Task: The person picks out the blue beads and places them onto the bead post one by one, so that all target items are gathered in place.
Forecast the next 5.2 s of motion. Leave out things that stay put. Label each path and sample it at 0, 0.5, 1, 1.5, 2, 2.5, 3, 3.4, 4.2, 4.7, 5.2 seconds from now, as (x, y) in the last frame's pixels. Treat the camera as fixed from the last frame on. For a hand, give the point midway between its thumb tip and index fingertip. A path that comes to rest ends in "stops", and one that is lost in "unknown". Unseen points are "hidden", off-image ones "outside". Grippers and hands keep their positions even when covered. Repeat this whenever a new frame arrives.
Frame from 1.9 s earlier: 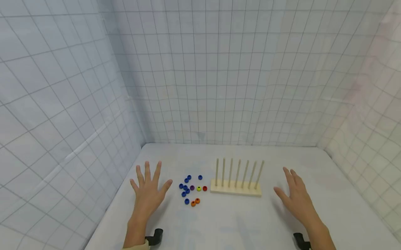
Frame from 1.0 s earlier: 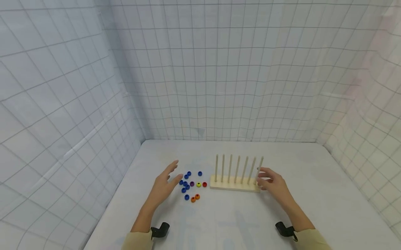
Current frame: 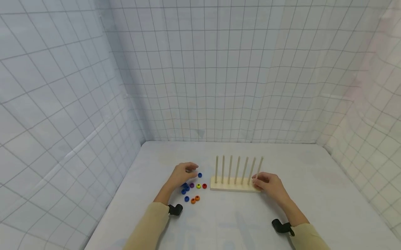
blue bead: (200, 175) (200, 175) (200, 175) (200, 176) (199, 174) (197, 170) (199, 165) (201, 162) (208, 158) (212, 157) (215, 156)
left hand: (191, 170) (194, 173) (196, 175) (195, 177) (195, 175) (192, 171) (194, 166) (197, 163) (203, 158) (208, 158) (211, 158)

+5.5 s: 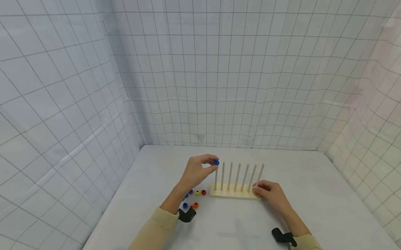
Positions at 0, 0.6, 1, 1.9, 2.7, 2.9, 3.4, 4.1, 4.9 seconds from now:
blue bead: (217, 162) (217, 164) (218, 165) (218, 168) (217, 171) (217, 172) (216, 173) (216, 177) (216, 181)
left hand: (212, 163) (213, 165) (213, 166) (213, 168) (212, 171) (212, 172) (212, 173) (211, 176) (211, 181)

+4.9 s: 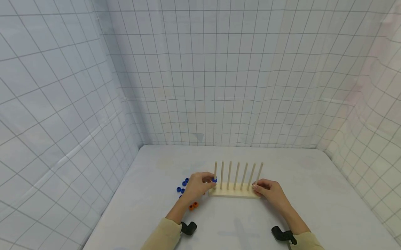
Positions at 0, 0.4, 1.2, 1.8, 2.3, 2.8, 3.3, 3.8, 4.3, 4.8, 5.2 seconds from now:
left hand: (210, 180) (210, 182) (209, 185) (210, 187) (209, 188) (209, 187) (201, 180) (187, 176) (180, 176) (182, 178) (182, 180)

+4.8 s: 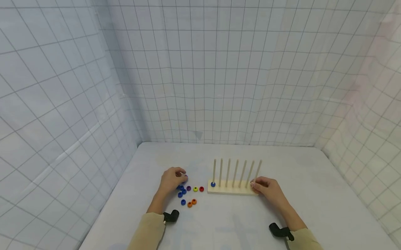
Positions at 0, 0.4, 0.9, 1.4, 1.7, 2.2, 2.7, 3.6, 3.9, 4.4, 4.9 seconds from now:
blue bead: (185, 176) (186, 176) (186, 177) (185, 174) (185, 171) (186, 168) (187, 165) (191, 162) (193, 160) (197, 159) (201, 159)
left hand: (180, 175) (181, 178) (181, 178) (181, 174) (180, 171) (181, 168) (182, 164) (186, 161) (189, 160) (192, 159) (197, 159)

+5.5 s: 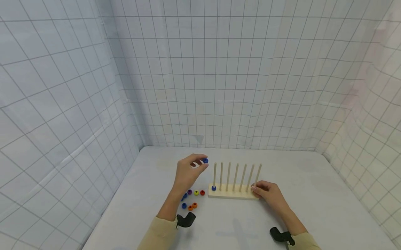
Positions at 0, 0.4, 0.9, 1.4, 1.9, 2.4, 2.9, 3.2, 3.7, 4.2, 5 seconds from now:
blue bead: (206, 160) (208, 160) (212, 161) (215, 162) (216, 163) (216, 164) (216, 164) (215, 165) (215, 167) stops
left hand: (201, 161) (204, 160) (207, 161) (210, 162) (211, 163) (211, 164) (211, 164) (211, 166) stops

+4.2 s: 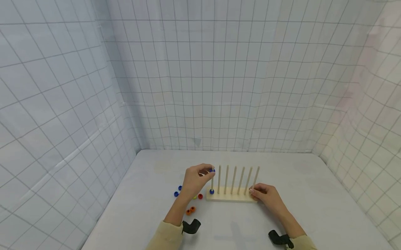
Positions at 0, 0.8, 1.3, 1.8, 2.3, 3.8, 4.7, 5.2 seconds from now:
blue bead: (213, 171) (214, 172) (213, 173) (213, 174) (213, 176) (213, 180) (213, 184) (213, 186)
left hand: (208, 170) (209, 171) (208, 172) (208, 173) (208, 175) (208, 179) (208, 184) (208, 186)

